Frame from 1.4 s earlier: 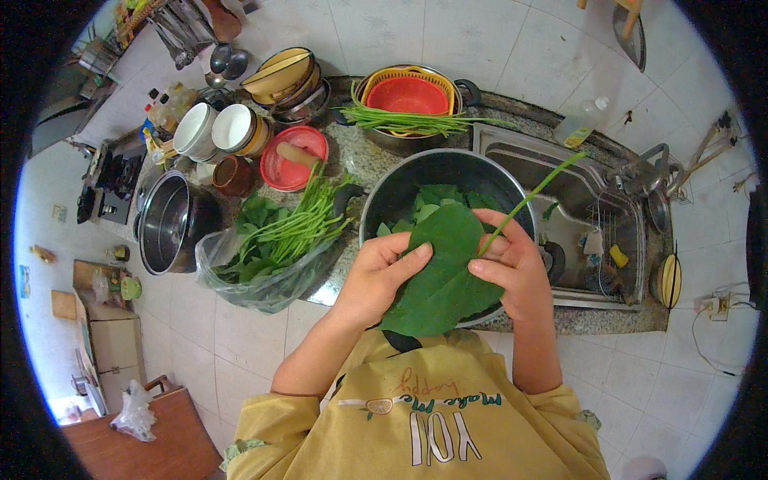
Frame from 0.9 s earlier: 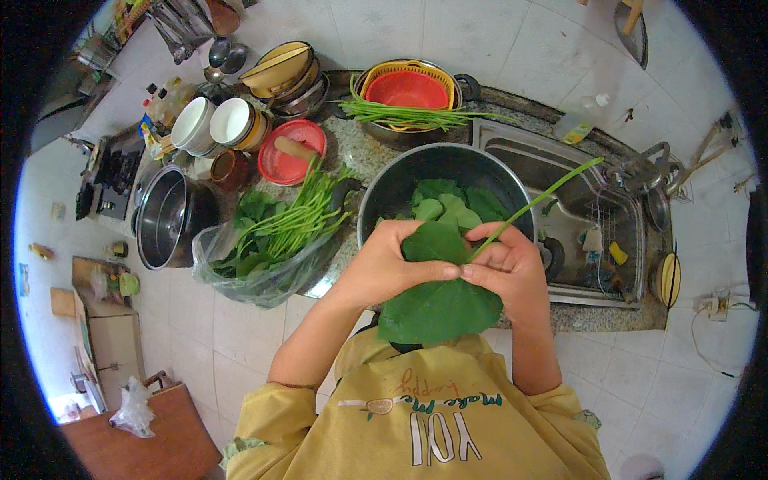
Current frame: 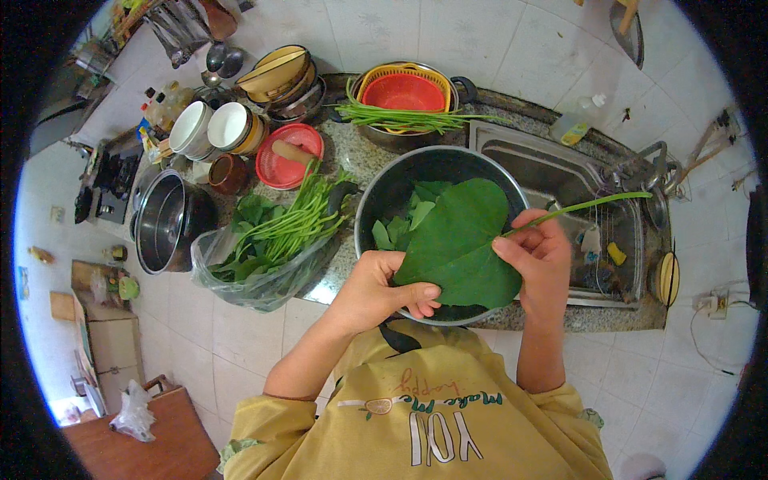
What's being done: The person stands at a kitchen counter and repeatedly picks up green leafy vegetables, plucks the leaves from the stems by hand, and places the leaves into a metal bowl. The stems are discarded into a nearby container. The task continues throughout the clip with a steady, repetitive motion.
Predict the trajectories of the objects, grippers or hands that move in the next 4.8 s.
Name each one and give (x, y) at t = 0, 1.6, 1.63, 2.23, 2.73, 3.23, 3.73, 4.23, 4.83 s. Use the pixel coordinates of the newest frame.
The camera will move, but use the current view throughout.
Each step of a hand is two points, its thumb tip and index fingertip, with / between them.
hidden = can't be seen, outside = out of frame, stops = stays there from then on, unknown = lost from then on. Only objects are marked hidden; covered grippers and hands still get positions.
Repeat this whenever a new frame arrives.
large heart-shaped green leaf: (462, 246) (435, 251) (434, 250) (430, 253) (436, 248) (434, 247) (430, 259) (456, 268) (459, 246)
long green stem: (574, 208) (575, 274) (575, 273) (574, 269) (576, 274) (575, 290) (563, 293) (570, 307) (570, 311)
left hand: (435, 289)/(435, 289) (416, 269)/(399, 229) (416, 267)/(399, 230) (385, 244)/(398, 231) (395, 251)/(396, 221) (396, 252)/(392, 216) (380, 247)/(380, 221) (435, 268)/(443, 252) (448, 264)/(452, 249)
right hand: (497, 244)/(514, 224) (505, 263)/(495, 272) (506, 263)/(496, 272) (512, 258)/(501, 265) (505, 259)/(500, 267) (499, 268)/(492, 270) (504, 267)/(499, 264) (502, 272)/(498, 268) (499, 274)/(496, 269)

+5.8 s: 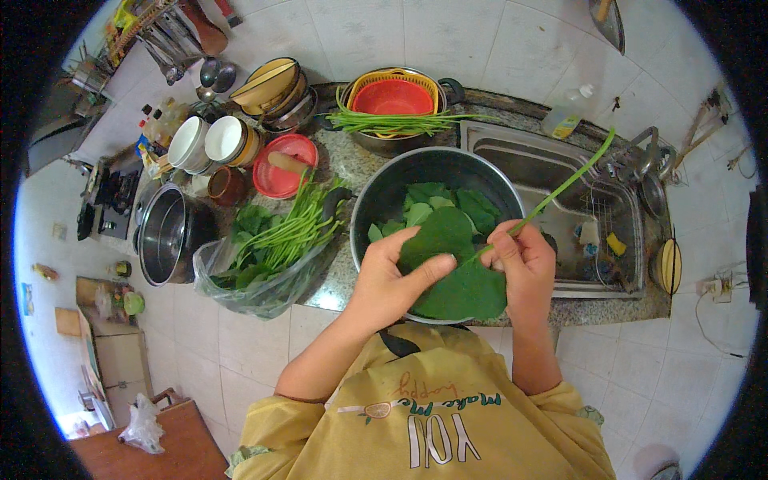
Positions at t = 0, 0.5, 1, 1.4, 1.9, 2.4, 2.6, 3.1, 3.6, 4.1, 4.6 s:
large heart-shaped green leaf: (454, 266) (443, 283) (466, 266) (462, 271) (464, 287) (445, 285) (442, 285) (447, 277) (448, 276) (448, 280) (423, 276)
long green stem: (554, 193) (543, 190) (566, 196) (567, 195) (555, 195) (553, 219) (553, 219) (554, 217) (548, 214) (508, 206) (471, 224)
left hand: (448, 258)/(449, 239) (406, 225)/(441, 227) (451, 289)/(446, 231) (431, 319)/(423, 229) (463, 267)/(462, 250) (461, 262)/(463, 254) (459, 258)/(461, 252) (447, 243)/(456, 237) (444, 251)/(449, 236) (469, 260)/(467, 242) (387, 244)/(388, 241)
right hand: (497, 233)/(491, 238) (494, 234)/(487, 243) (518, 224)/(509, 233) (518, 223)/(511, 231) (488, 236)/(481, 239) (498, 231)/(487, 230) (496, 231)/(483, 230) (505, 226)/(492, 227) (510, 225)/(497, 228) (493, 224)/(477, 234) (496, 219)/(483, 207)

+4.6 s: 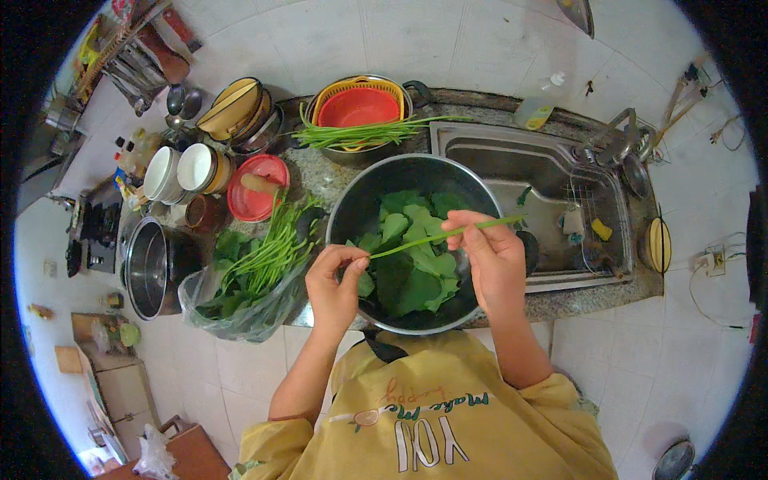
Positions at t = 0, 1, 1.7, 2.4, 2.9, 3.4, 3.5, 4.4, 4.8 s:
long green stem: (444, 235) (349, 115) hidden hidden hidden hidden hidden hidden hidden
forked green stem: hidden hidden hidden hidden (315, 233) (375, 243) (383, 242) (481, 221) (482, 225)
broad green leaf: hidden hidden hidden hidden hidden (353, 359) (358, 361) (368, 305) (410, 325)
left hand: (363, 262)/(364, 258) (295, 315)/(298, 316) (262, 287)/(261, 283) (236, 251)/(236, 245) (275, 254)/(279, 240) (369, 265)/(383, 253) (378, 265)/(392, 255) (377, 288)/(407, 263) (389, 295)/(395, 274)
right hand: (468, 229)/(454, 217) (346, 120)/(337, 116) (327, 145)/(322, 137) (405, 238)/(398, 230) (329, 240)/(320, 215) (370, 237)/(367, 224) (380, 237)/(377, 225) (521, 177)/(504, 178) (522, 188)/(507, 185)

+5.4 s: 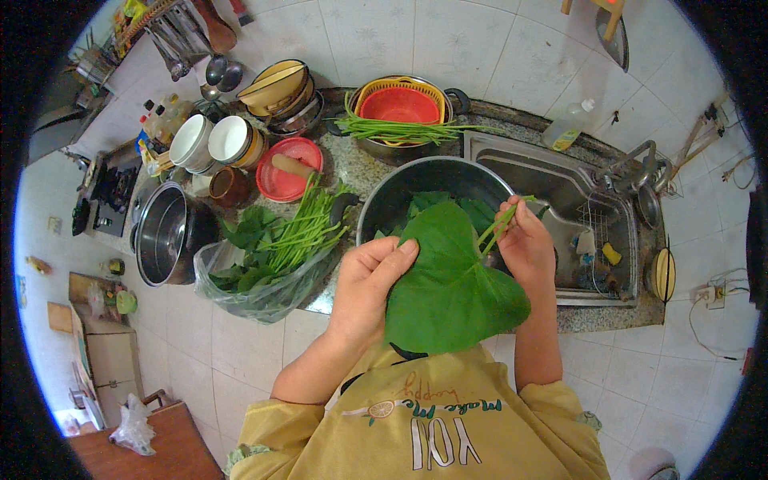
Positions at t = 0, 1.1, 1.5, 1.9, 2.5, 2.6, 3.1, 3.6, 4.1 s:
broad green leaf: (449, 288) (434, 293) (435, 293) (429, 281) (450, 320) (459, 325) (478, 332) (462, 331) (472, 327)
left hand: (412, 247)/(426, 256) (444, 269)/(458, 247) (448, 259)/(444, 254) (431, 236)/(422, 248) (434, 251)/(460, 271) (453, 265)/(464, 269) (472, 291)/(483, 278) (461, 290)/(476, 281) (465, 287)/(481, 278)
right hand: (525, 201)/(515, 199) (538, 197)/(526, 194) (535, 198)/(522, 195) (543, 206)/(529, 201) (541, 206)/(529, 200) (538, 206)/(527, 200) (532, 204)/(519, 200) stops

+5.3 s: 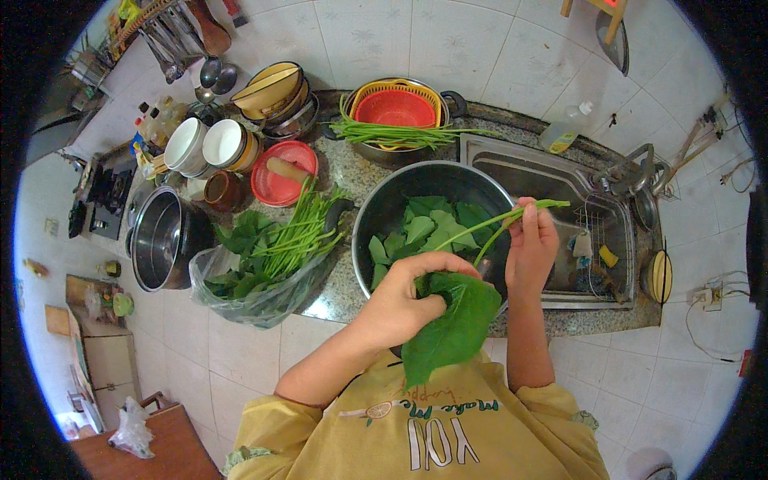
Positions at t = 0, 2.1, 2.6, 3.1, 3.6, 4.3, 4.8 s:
forked green stem: (504, 218) (550, 220) (537, 227) (539, 227) (533, 226) (539, 228) (484, 281)
broad green leaf: (452, 326) (438, 313) (397, 309) (394, 308) (417, 314) (428, 254) (425, 273)
left hand: (437, 306)/(470, 277) (459, 280)/(466, 276) (433, 259)/(438, 292) (438, 270)/(450, 289) (444, 275)/(448, 281) (404, 233)/(411, 226) (440, 243)/(447, 219)
right hand: (533, 206)/(521, 203) (580, 211)/(578, 201) (561, 208)/(563, 206) (567, 205)/(567, 204) (556, 212)/(560, 209) (565, 211)/(562, 208) (475, 250)/(468, 246)

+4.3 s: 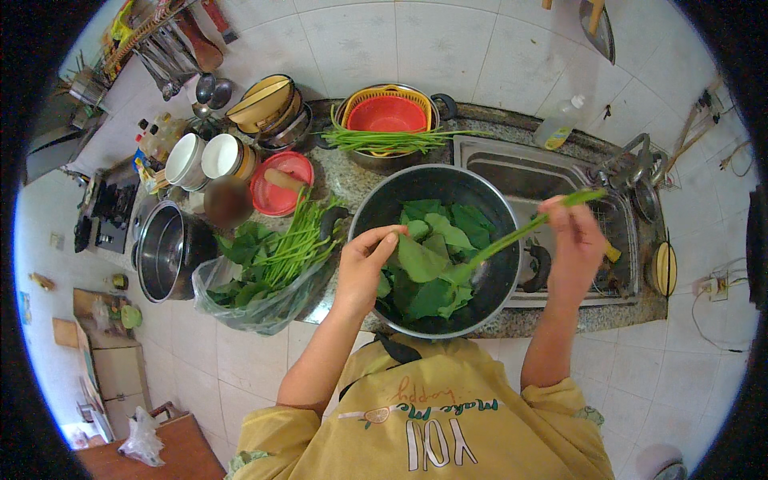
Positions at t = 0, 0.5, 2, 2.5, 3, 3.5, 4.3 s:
forked green stem: (528, 227) (473, 282) (450, 269) (452, 253) (460, 257) (452, 259) (527, 243)
broad green leaf: (420, 258) (414, 277) hidden hidden hidden hidden hidden
left hand: (395, 238)/(403, 231) (427, 246)/(433, 223) (428, 266)/(436, 267) (428, 264)/(431, 250) (432, 270)/(438, 259) (432, 271)/(439, 274) (447, 253)/(458, 249)
right hand: (553, 208)/(550, 205) (463, 252)/(456, 249) (455, 275)/(446, 277) (454, 262)/(449, 258) (451, 265)/(456, 257) (453, 264)/(451, 255) (514, 255)/(507, 252)

